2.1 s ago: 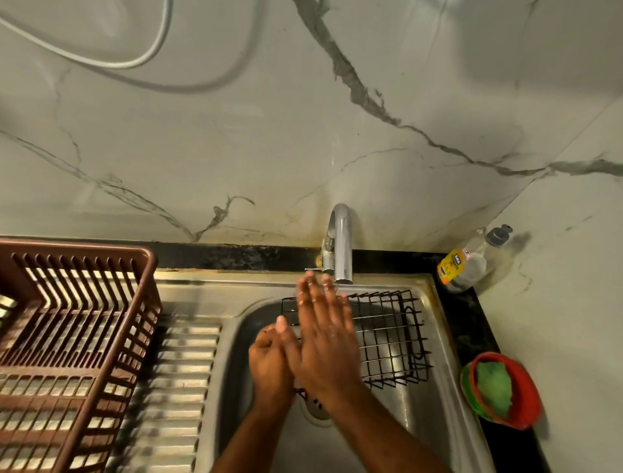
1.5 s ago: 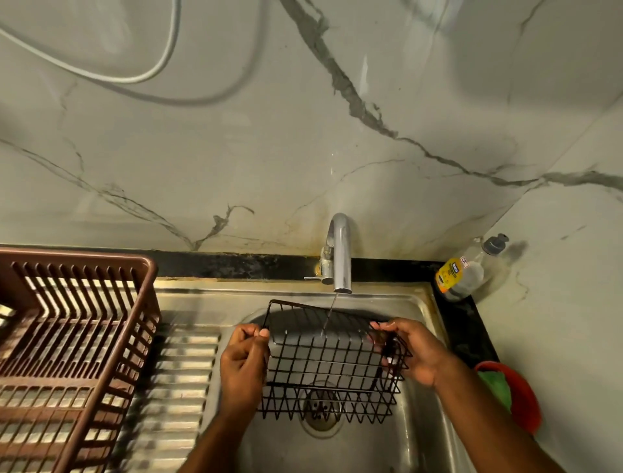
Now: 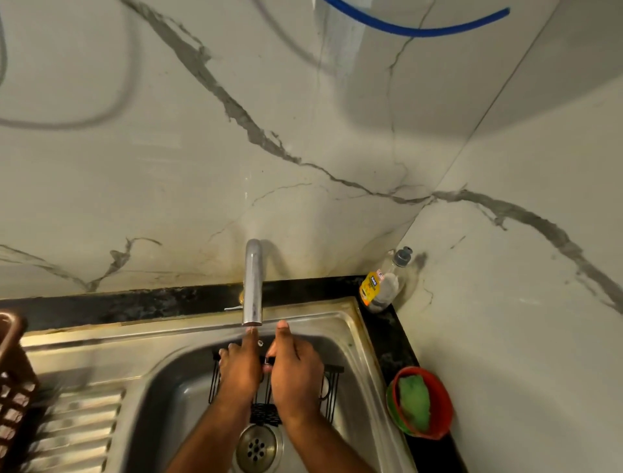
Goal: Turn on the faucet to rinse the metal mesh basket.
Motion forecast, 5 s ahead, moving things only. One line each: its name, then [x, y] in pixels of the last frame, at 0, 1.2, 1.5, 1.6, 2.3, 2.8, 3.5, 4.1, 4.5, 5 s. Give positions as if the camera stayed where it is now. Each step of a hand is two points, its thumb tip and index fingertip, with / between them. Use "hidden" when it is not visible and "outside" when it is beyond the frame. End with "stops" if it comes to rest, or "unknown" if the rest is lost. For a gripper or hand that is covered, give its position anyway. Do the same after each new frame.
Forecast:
black wire mesh basket: [273, 385] [274, 367] [266, 365] [262, 367] [264, 387] [276, 390] [281, 397] [279, 389] [288, 389] [290, 388]
left hand: [247, 325]/[247, 343] [246, 322]/[261, 330] [242, 322]/[256, 339] [234, 322]/[248, 341] [275, 315]/[277, 345] [304, 330]/[310, 337] [250, 324]/[245, 342] [241, 312]/[252, 316] [257, 316]/[266, 313] [268, 310]/[272, 314]
right hand: [282, 323]/[265, 354] [264, 290]/[267, 321] [262, 294]/[261, 316] [267, 286]/[268, 310] [277, 297]/[277, 330] [313, 303]/[308, 321] [328, 335]/[330, 356] [300, 309]/[304, 352] [314, 320]/[306, 343] [319, 321]/[307, 340]

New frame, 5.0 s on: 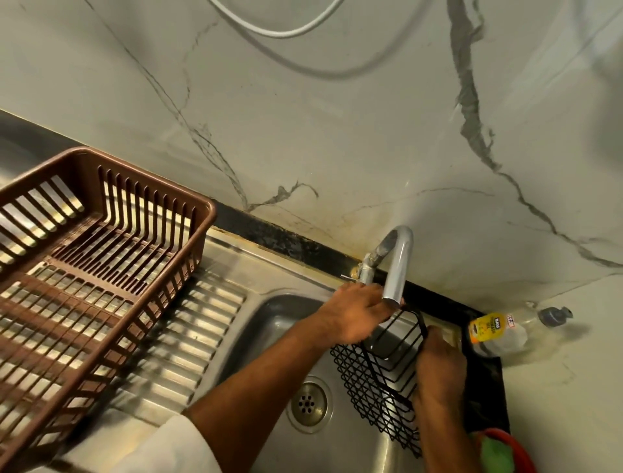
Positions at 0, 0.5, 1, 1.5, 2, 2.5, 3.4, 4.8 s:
black wire mesh basket: [384, 375] [375, 367] [369, 360] [376, 362] [388, 361] [387, 367] [390, 369] [381, 379]
left hand: [400, 297]/[394, 302] [372, 285]/[367, 318] [384, 297]/[379, 315] [392, 295]/[394, 310] [376, 293]/[376, 299] [361, 285]/[357, 305] [404, 298]/[384, 312] [372, 287]/[380, 296]
right hand: [433, 332]/[413, 343] [471, 325]/[437, 326] [414, 288]/[409, 329] [421, 298]/[408, 330] [446, 299]/[438, 333] [463, 319]/[462, 342] [418, 317]/[408, 340] [428, 312]/[411, 341]

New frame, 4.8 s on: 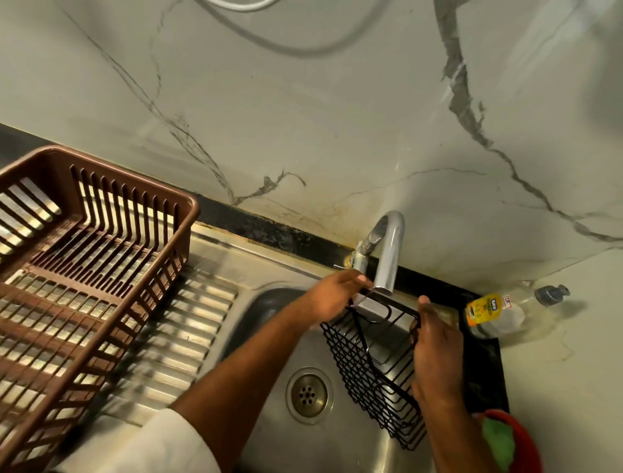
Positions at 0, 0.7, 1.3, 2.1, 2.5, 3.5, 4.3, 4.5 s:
black wire mesh basket: [378, 369] [376, 358] [372, 355] [371, 344] [383, 348] [384, 353] [380, 360] [366, 367]
left hand: [365, 276]/[373, 284] [410, 276]/[397, 292] [390, 283]/[391, 303] [410, 282]/[400, 295] [345, 278]/[346, 297] [349, 278]/[359, 285] [354, 272]/[355, 290] [325, 283]/[344, 306]
right hand: [422, 299]/[407, 329] [407, 288]/[403, 324] [412, 290]/[417, 335] [418, 287]/[421, 333] [454, 310]/[435, 335] [422, 296]/[417, 335] [430, 296]/[413, 322] [417, 304]/[410, 330]

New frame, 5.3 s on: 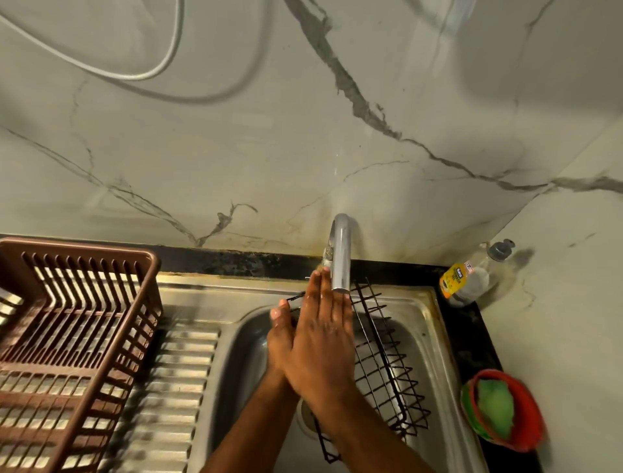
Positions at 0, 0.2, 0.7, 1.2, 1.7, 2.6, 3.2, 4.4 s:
black wire mesh basket: [365, 371] [331, 376] [323, 353] [305, 332] [297, 326] [323, 366] [332, 370] [335, 365]
left hand: [285, 304]/[314, 319] [274, 303]/[290, 324] [260, 296]/[275, 318] [236, 300]/[253, 320] [224, 303]/[242, 323] [271, 321]/[283, 324] [281, 324]/[273, 330] [274, 330]/[281, 315]
right hand: [276, 307]/[317, 268] [330, 271]/[373, 254] [330, 273]/[374, 258] [350, 290]/[393, 281] [367, 306]/[389, 312] [332, 410]/[359, 345] [305, 463]/[292, 442] [345, 321]/[331, 308]

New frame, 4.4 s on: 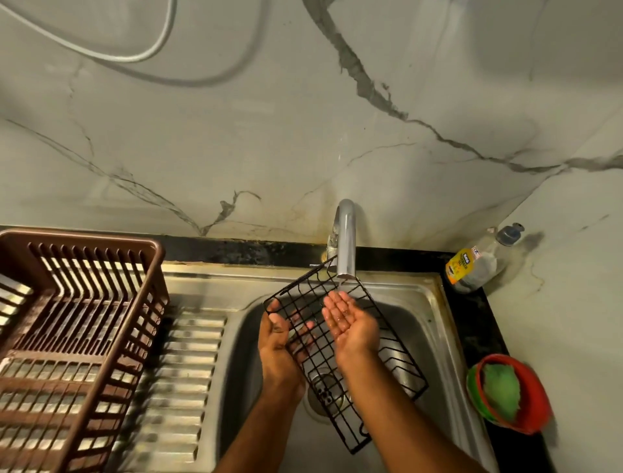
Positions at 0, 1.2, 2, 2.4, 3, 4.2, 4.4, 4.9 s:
black wire mesh basket: [341, 351] [336, 340] [362, 341] [357, 331] [351, 317] [333, 314] [336, 317] [329, 301]
left hand: [280, 318]/[286, 302] [278, 299]/[280, 286] [283, 295]/[311, 287] unknown
right hand: [350, 308]/[336, 295] [315, 364]/[314, 382] [314, 342]/[319, 325] [287, 339]/[296, 303] [307, 359]/[324, 327] [341, 401]/[333, 393] [350, 416]/[336, 395] [328, 386]/[312, 335]

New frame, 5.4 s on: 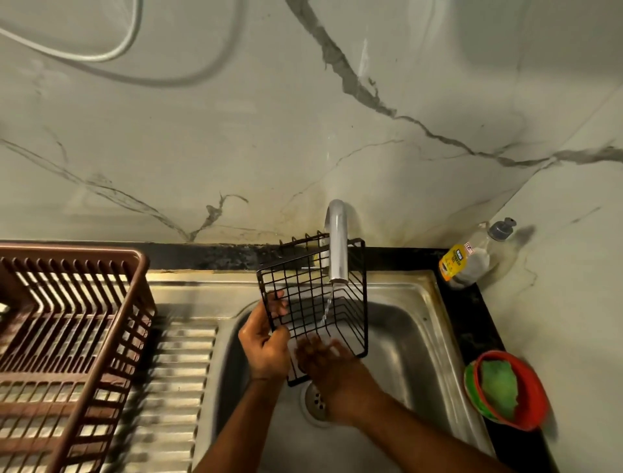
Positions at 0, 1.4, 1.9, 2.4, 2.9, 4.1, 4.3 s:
black wire mesh basket: [314, 304] [340, 311] [346, 310] [349, 306] [341, 309] [324, 325] [321, 324]
left hand: [284, 319]/[285, 300] [291, 325]/[280, 303] [290, 332]/[297, 292] [291, 322]/[292, 296] [286, 327]/[287, 301] [265, 296]/[243, 273] [281, 327]/[262, 306]
right hand: [323, 395]/[300, 338] [322, 340]/[314, 342] [340, 369]/[360, 307] [349, 366]/[329, 306] [314, 376]/[322, 317] [357, 371]/[354, 359] [342, 370]/[341, 359]

